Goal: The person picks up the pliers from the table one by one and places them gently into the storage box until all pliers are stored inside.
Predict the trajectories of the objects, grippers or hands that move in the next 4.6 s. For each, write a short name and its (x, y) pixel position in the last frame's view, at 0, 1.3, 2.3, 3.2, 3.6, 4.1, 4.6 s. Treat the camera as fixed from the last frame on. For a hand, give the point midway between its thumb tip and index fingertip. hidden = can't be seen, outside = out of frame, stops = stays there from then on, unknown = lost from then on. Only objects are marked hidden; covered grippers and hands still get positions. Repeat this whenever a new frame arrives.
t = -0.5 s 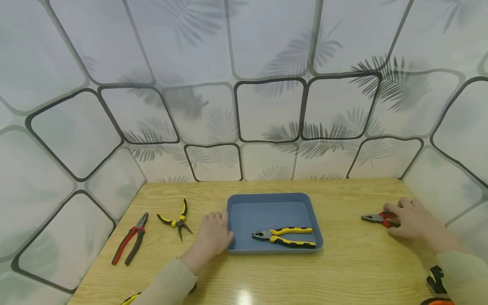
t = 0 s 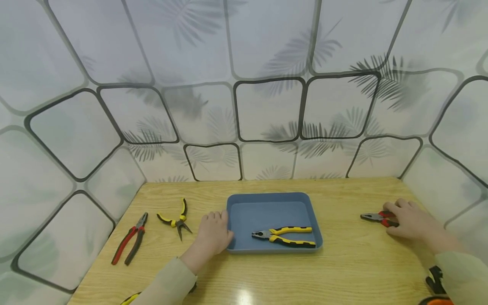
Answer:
red and black combination pliers: (383, 219) (383, 220) (381, 217) (369, 214) (365, 213) (360, 212) (352, 210)
right hand: (383, 220) (383, 222) (382, 217) (369, 214) (366, 214) (361, 213) (353, 212)

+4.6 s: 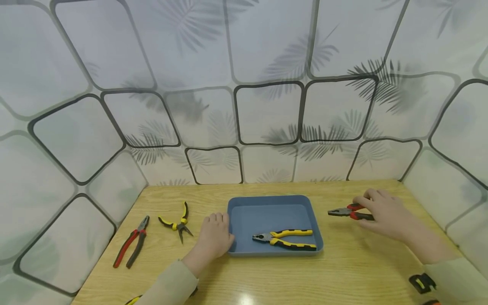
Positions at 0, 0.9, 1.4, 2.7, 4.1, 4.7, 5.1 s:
red and black combination pliers: (352, 212) (339, 209) (333, 208) (316, 210) (304, 215) (300, 216) (297, 217)
right hand: (353, 214) (340, 210) (333, 210) (318, 210) (306, 214) (302, 215) (299, 215)

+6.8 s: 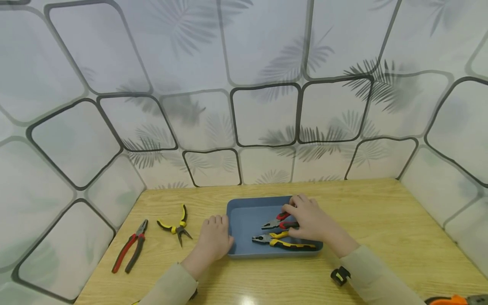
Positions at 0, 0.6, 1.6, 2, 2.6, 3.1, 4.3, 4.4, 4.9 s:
right hand: (284, 220) (281, 221) (278, 217) (279, 219) (281, 221) (286, 224) (304, 226) (305, 226) (312, 228)

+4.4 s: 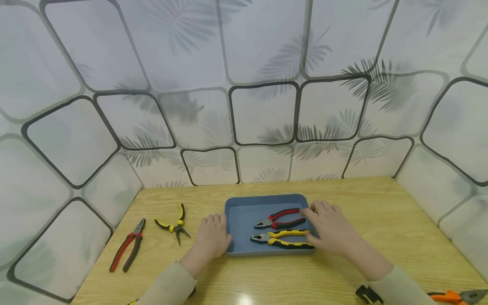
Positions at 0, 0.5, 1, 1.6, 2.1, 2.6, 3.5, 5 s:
right hand: (303, 224) (310, 226) (317, 227) (330, 225) (337, 226) (344, 228) (359, 232) (371, 245)

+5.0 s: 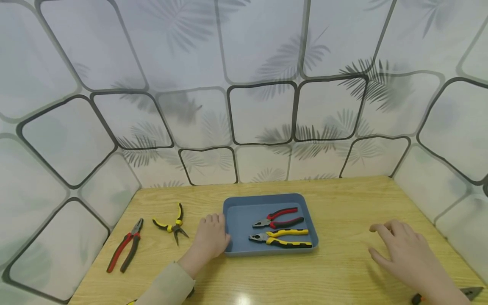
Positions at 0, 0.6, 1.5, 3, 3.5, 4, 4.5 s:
right hand: (368, 243) (373, 247) (387, 260) (412, 288) (426, 299) unknown

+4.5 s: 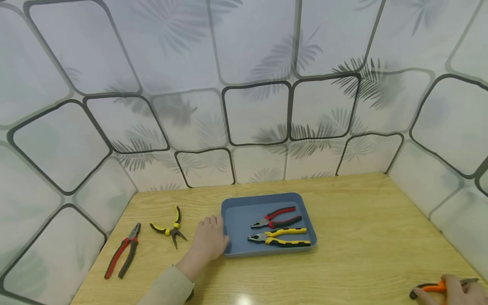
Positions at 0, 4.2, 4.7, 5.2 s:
orange and black needle-nose pliers: hidden hidden (415, 257) (404, 242)

